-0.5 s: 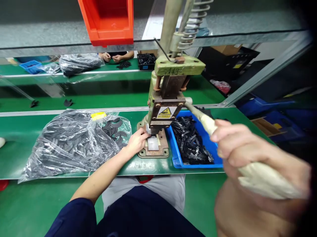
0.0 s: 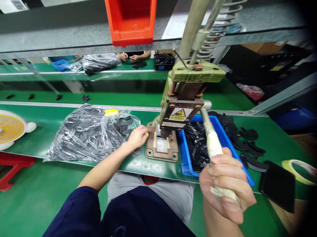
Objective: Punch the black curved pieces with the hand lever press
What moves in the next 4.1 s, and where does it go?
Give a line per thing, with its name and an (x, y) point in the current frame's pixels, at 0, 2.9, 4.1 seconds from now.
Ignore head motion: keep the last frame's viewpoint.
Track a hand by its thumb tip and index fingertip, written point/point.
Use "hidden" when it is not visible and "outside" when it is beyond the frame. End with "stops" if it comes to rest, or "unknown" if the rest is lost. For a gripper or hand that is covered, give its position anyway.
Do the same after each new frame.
left hand: (145, 133)/(150, 131) (160, 137)/(153, 136) (153, 134)/(150, 135)
right hand: (223, 194)/(213, 185) (223, 197)/(212, 185) (229, 197)/(217, 186)

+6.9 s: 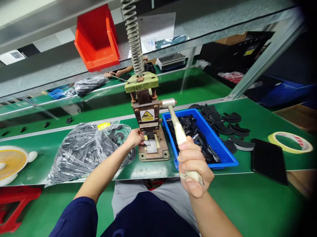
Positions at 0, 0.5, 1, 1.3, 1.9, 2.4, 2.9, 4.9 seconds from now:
tape-wrapped press lever: (181, 137) (181, 136) (190, 135) (197, 134) (206, 100) stops
black curved piece: (143, 140) (143, 140) (142, 141) (141, 142) (136, 153) (142, 172) (143, 181) (81, 117)
black curved piece: (145, 137) (145, 137) (142, 139) (139, 140) (132, 153) (136, 175) (140, 185) (81, 116)
left hand: (145, 140)/(144, 135) (146, 142)/(148, 138) (144, 142)/(142, 140) (145, 141)/(140, 138) (138, 154)/(137, 150) (141, 169)/(145, 171) (134, 179)/(143, 180) (95, 114)/(93, 114)

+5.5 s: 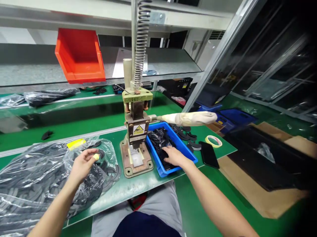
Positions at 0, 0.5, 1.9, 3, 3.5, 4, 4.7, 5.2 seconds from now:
tape-wrapped press lever: (183, 119) (183, 119) (183, 119) (183, 119) (183, 119) (185, 143) (166, 145) hidden
small black plastic clip: hidden (167, 148) (144, 193) (132, 153) (134, 151) (134, 151) hidden hidden
left hand: (100, 155)/(97, 151) (117, 167)/(114, 163) (140, 195)/(142, 193) (128, 156)/(130, 156) (128, 156)/(134, 153) (128, 157)/(134, 154) (99, 155)/(105, 153) (100, 155)/(106, 152)
right hand: (161, 154)/(162, 149) (164, 149)/(165, 149) (145, 197)/(145, 193) (156, 179)/(155, 185) (172, 159)/(169, 160) (186, 161)/(183, 159) (174, 174)/(176, 180) unknown

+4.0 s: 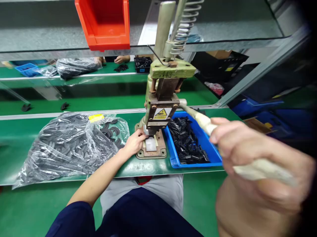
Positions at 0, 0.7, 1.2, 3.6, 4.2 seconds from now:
tape-wrapped press lever: (228, 142) (192, 137) hidden hidden (192, 138)
black curved piece: hidden (116, 131) (121, 132) (141, 138) (141, 138)
left hand: (141, 139)/(148, 137) (115, 132)/(120, 130) (115, 131)/(121, 130) (142, 135)/(140, 132) (129, 155)/(129, 150)
right hand: (239, 171)/(225, 163) (197, 173)/(197, 179) unknown

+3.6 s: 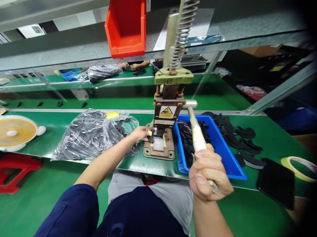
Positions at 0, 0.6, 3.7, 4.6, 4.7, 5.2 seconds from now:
tape-wrapped press lever: hidden (199, 139) (199, 138) (271, 101) stops
black curved piece: (150, 137) (151, 136) (150, 136) (147, 146) (148, 152) (152, 167)
small black plastic clip: hidden hidden hidden (154, 149) (155, 154) (157, 170)
left hand: (152, 133)/(150, 131) (137, 151)/(138, 147) (152, 137)/(150, 134) (148, 149)/(147, 146) (147, 152)/(149, 153) (148, 162)/(153, 164)

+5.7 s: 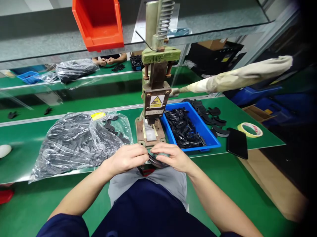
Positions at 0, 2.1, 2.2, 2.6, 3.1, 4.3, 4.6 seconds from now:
black curved piece: (155, 161) (76, 104) (69, 106) (74, 106) stops
small black plastic clip: hidden hidden hidden hidden (180, 134) (162, 154) (159, 159)
left hand: (145, 161)/(150, 162) (81, 106)/(80, 105) (86, 106)/(85, 104) (106, 114)/(105, 111) (126, 124)/(124, 120) (158, 155)/(157, 154) (154, 159)/(154, 159)

